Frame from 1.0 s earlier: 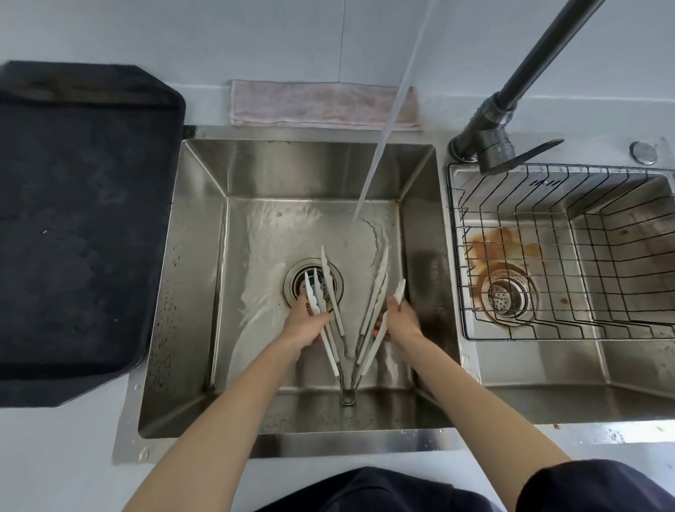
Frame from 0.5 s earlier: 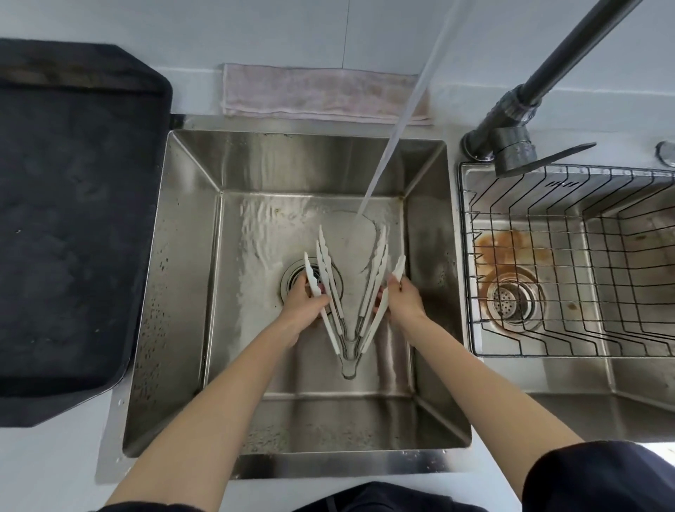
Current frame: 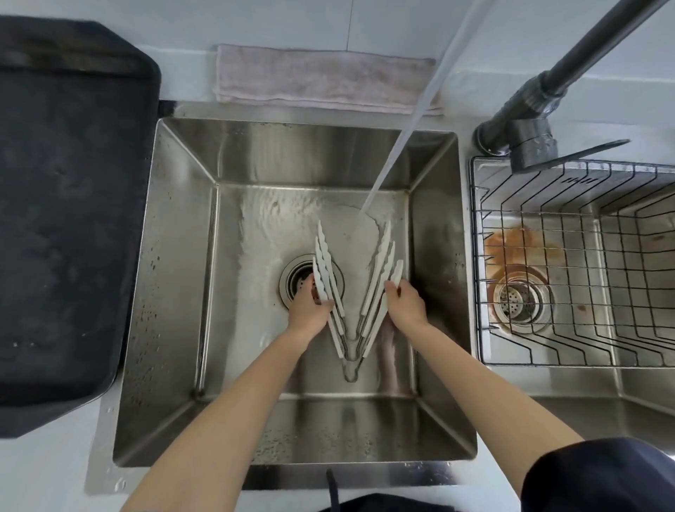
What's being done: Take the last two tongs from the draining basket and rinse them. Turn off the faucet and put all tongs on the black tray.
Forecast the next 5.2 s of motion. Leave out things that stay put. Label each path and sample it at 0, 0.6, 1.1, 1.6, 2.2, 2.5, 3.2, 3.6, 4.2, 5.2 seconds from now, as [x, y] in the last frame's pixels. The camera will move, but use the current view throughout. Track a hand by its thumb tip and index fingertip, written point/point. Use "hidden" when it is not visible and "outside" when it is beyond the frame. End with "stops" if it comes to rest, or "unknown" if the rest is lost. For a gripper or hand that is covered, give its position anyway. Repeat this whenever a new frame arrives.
bunch of white tongs: [353, 298] [353, 294] [352, 267] [356, 242] [348, 231] [365, 240] [398, 256] [403, 253] [387, 230] [366, 247]
dark gray faucet lever: [570, 157] [570, 157] [570, 157] [570, 157] [570, 157] [570, 157] [570, 157] [570, 157] [570, 157] [567, 144]
left hand: [329, 299]/[321, 274] [346, 299]/[317, 283] [344, 260]/[330, 257] [340, 223]/[344, 216] [335, 214]/[340, 204] [360, 221]/[353, 201] [436, 89]/[427, 96] [421, 76]/[419, 69] [370, 168]/[373, 183] [348, 193]/[351, 197]
right hand: [387, 280]/[390, 281] [359, 298]/[389, 282] [360, 271]/[374, 254] [373, 201]/[381, 190] [374, 87]/[379, 117] [442, 132]/[425, 140] [483, 160]/[462, 152] [497, 157]/[484, 146] [484, 97]/[468, 114] [601, 121]/[569, 133]

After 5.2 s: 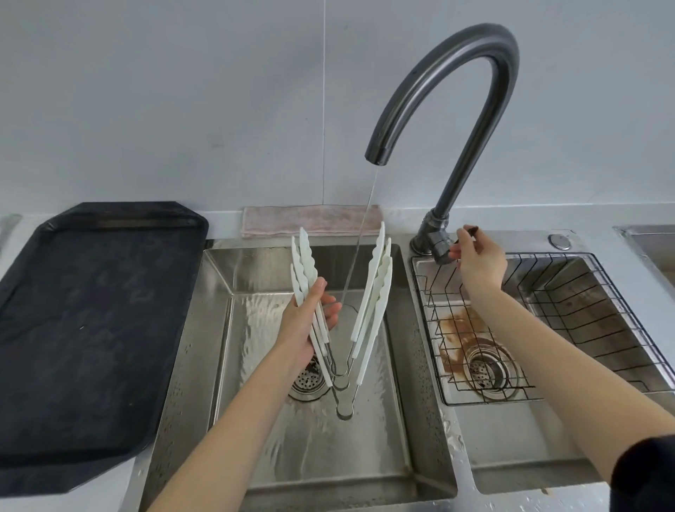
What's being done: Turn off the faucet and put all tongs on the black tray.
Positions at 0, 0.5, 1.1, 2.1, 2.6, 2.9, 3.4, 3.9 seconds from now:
bunch of white tongs: [342, 315] [335, 314] [346, 334] [181, 306] [134, 301] [134, 296] [131, 297] [118, 295]
left hand: [326, 278]/[330, 284] [316, 282]/[320, 286] [334, 328]/[324, 314] [157, 290]/[157, 284] [115, 289]/[120, 288] [116, 285]/[118, 286] [109, 281]/[86, 265] [97, 318]/[99, 285]
right hand: [464, 229]/[454, 237] [396, 268]/[421, 253] [357, 312]/[358, 323] [199, 282]/[220, 293] [150, 278]/[163, 284] [154, 279]/[160, 285] [152, 281]/[177, 250] [125, 324]/[137, 278]

